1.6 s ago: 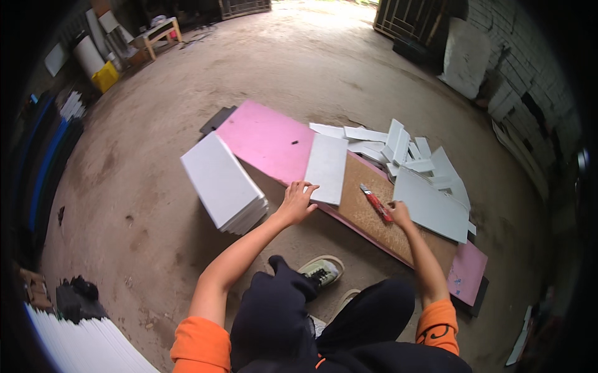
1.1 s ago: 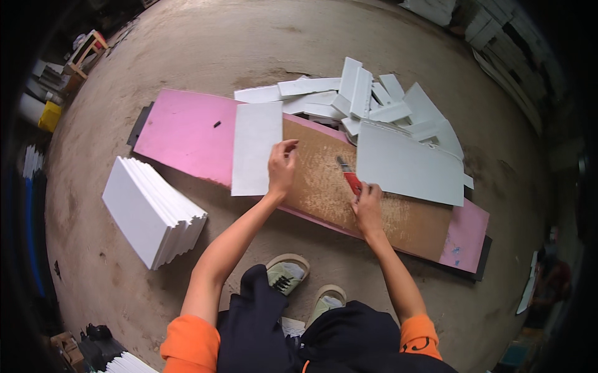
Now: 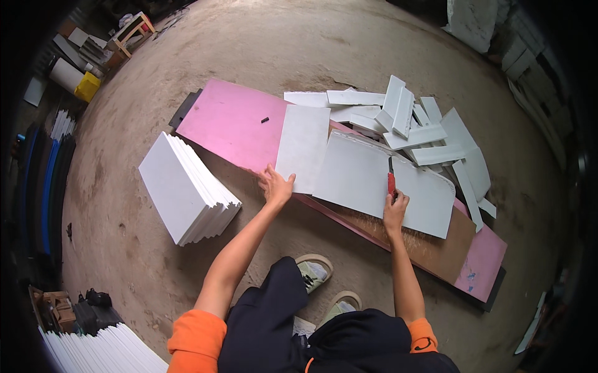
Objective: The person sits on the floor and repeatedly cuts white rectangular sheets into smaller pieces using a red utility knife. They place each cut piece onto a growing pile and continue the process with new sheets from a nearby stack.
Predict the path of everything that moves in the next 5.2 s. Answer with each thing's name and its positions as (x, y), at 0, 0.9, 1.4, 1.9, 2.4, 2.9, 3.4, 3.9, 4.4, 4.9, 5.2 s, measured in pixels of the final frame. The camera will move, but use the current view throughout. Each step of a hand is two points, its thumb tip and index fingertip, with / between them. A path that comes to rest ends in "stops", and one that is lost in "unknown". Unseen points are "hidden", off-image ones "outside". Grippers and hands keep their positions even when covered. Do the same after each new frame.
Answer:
red utility knife: (391, 180) (437, 204) (435, 209) (435, 209) (435, 209) (435, 209) (435, 209) (435, 209) (435, 209) (435, 209) (422, 190)
white rectangular template sheet: (302, 148) (329, 124) (372, 185) (367, 186) (366, 190) (365, 191) (360, 188) (363, 186) (360, 188) (341, 185) (342, 185)
large white sheet with ragged edge: (381, 184) (382, 162) stops
left hand: (292, 175)/(273, 163) (284, 113)/(284, 118) (343, 151)/(330, 146) (328, 171)/(326, 156) (324, 179)/(324, 164) (322, 180)/(324, 168) (314, 200)/(324, 176) (326, 187)/(322, 167) (319, 172)/(314, 159) (367, 224)/(385, 188) (366, 221)/(386, 188)
right hand: (391, 194)/(398, 189) (433, 217)/(444, 212) (412, 205)/(420, 201) (409, 207)/(418, 198) (409, 209)/(416, 200) (406, 209)/(412, 199) (401, 207)/(409, 198) (400, 205)/(409, 196) (396, 209)/(406, 198) (383, 205)/(394, 196) (399, 203)/(408, 195)

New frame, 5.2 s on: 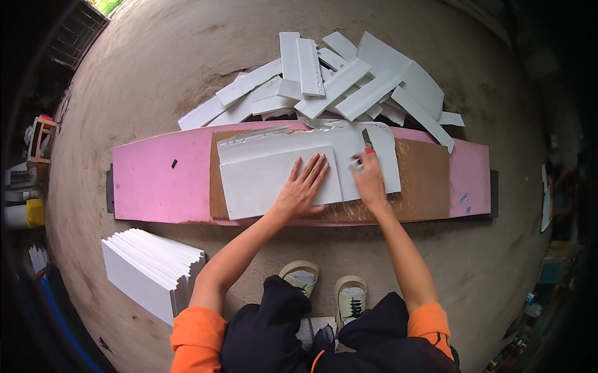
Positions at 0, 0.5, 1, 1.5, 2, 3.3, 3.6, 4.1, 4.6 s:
red utility knife: (368, 149) (352, 155) (335, 152) (354, 232) (364, 202) (363, 237) (348, 165) (341, 165) (349, 183)
right hand: (351, 169)/(357, 156) (348, 158)/(355, 157) (331, 157)/(338, 157) (341, 214)/(347, 211) (353, 180)/(358, 179) (348, 214)/(353, 212) (340, 155)/(345, 155) (331, 141)/(335, 139) (336, 168)/(339, 166)

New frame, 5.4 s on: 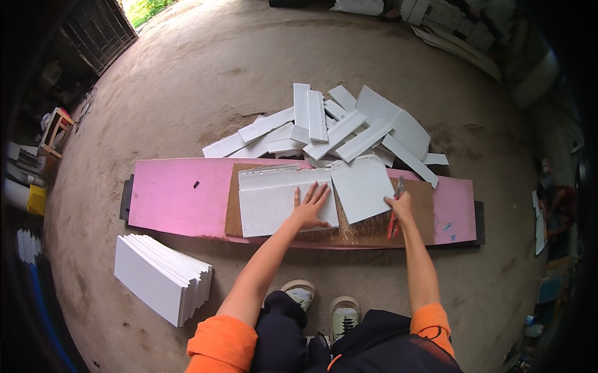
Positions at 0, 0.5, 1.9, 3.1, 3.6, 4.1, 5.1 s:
red utility knife: (395, 209) (406, 153) (347, 208) (331, 201) (311, 200) stops
white rectangular template sheet: (287, 207) (288, 207) (289, 201) (280, 203) (276, 206) (277, 206) (275, 211)
large white sheet with ragged edge: (285, 177) (285, 177) (284, 175) (303, 195) (292, 189) (278, 185) (274, 194)
squarish white offcut: (363, 188) (368, 160) (399, 175) stops
left hand: (328, 229)/(328, 189) (328, 230)/(330, 189) (247, 212)/(241, 205) (259, 204)/(246, 192) (258, 213)/(242, 193) (262, 212)/(244, 188) (285, 221)/(268, 185)
right hand: (384, 199)/(394, 195) (403, 161)/(408, 144) (334, 200)/(339, 199) (311, 193)/(319, 190) (294, 201)/(303, 195) (296, 201)/(302, 196) (293, 205)/(299, 200)

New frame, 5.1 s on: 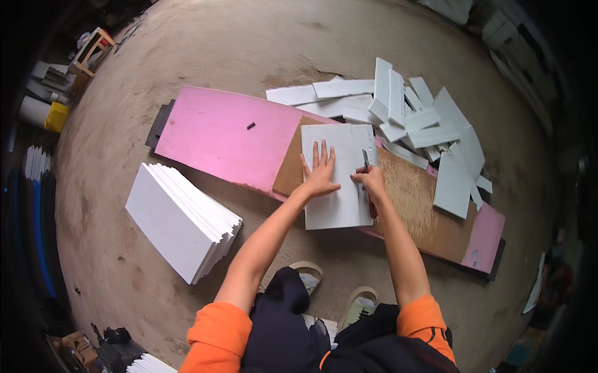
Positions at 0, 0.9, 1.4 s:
red utility knife: (369, 182) (370, 154) (372, 217)
left hand: (336, 189)/(332, 147) (346, 205)/(345, 149) (345, 201)/(345, 146)
right hand: (352, 176)/(357, 173) (357, 127)/(361, 137) (359, 199)/(360, 203)

